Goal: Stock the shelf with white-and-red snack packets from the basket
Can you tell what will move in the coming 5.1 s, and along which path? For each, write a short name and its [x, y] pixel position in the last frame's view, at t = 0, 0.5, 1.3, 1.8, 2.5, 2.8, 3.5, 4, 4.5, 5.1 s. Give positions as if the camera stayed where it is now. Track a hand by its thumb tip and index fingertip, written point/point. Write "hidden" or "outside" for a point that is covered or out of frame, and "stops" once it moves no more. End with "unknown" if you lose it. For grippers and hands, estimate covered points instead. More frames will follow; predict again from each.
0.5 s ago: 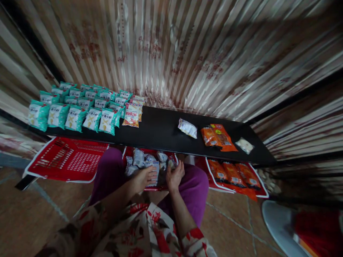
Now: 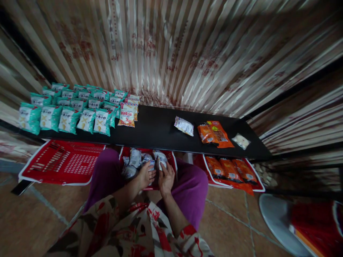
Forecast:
white-and-red snack packet: [150, 169] [152, 169] [148, 167] [146, 164] [147, 168] [145, 167] [147, 169] [146, 172] [145, 172] [142, 170]
left hand: [149, 162]/[155, 166] [152, 164]/[153, 164] [140, 161]/[141, 160] [137, 160]/[139, 160] [138, 167]/[137, 162] [136, 171]/[140, 161] [142, 181]/[147, 169] [136, 182]/[146, 171] [135, 177]/[145, 169] [140, 173]/[145, 166]
right hand: [163, 170]/[161, 164] [153, 176]/[148, 168] [156, 169]/[155, 165] unknown

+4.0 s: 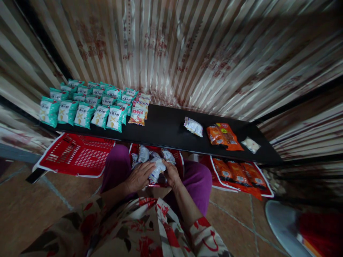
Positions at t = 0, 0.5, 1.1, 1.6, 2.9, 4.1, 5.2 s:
white-and-red snack packet: [156, 169] [155, 169] [153, 167] [154, 167] [153, 156] [145, 144] [143, 133]
left hand: [146, 178]/[156, 168] [146, 173]/[155, 166] [152, 169]/[156, 163] [151, 165]/[154, 161] [149, 148]/[150, 147] [141, 145]/[142, 145] [136, 143]/[135, 134]
right hand: [163, 160]/[163, 162] [163, 159]/[161, 164] [159, 163]/[154, 160] [154, 170]/[154, 160] [159, 155]/[155, 157] [151, 149]/[147, 147] [143, 139]/[144, 139]

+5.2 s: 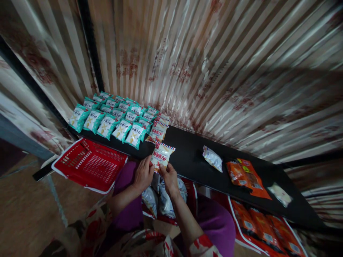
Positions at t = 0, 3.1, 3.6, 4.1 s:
white-and-red snack packet: [161, 156] [154, 137] stops
left hand: [152, 166]/[152, 156] [151, 154]/[151, 143] stops

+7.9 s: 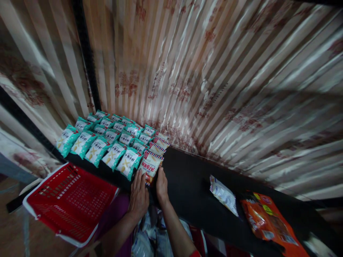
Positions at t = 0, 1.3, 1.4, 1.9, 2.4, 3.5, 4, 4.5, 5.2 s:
white-and-red snack packet: hidden [170, 255] [170, 255] [170, 255] outside outside outside outside outside
left hand: [144, 188]/[145, 174] [152, 217]/[156, 201] [151, 224]/[157, 208] [145, 249]/[150, 241] [147, 233]/[144, 221] [146, 247]/[152, 240] unknown

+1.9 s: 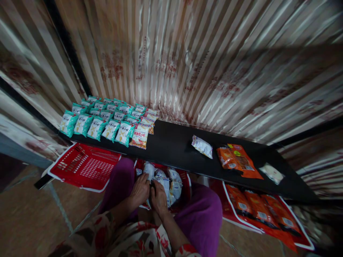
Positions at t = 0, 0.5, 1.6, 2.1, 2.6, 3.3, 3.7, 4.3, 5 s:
white-and-red snack packet: [162, 186] [162, 188] [157, 185] [157, 192] [157, 198] [160, 191] [165, 191] [165, 190] [160, 179]
left hand: [147, 186]/[150, 183] [147, 179]/[144, 173] [147, 185]/[152, 182] unknown
right hand: [153, 188]/[151, 180] [153, 191]/[152, 183] [164, 180]/[160, 179] [159, 184]/[157, 180] [159, 191]/[157, 183] [164, 184]/[160, 179] [168, 182]/[166, 177] [167, 186]/[162, 179] [169, 176]/[173, 170]

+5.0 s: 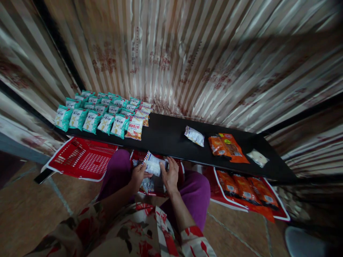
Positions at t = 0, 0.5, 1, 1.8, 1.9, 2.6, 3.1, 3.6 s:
white-and-red snack packet: [154, 165] [156, 165] [156, 168] [155, 175] [155, 177] [154, 178] [154, 176] [153, 174]
left hand: [147, 163]/[148, 166] [148, 167]/[151, 167] [149, 171]/[145, 162] [153, 193]/[159, 179] [152, 197]/[159, 180] [152, 182]/[158, 176] [151, 177]/[157, 169] [152, 172]/[157, 165]

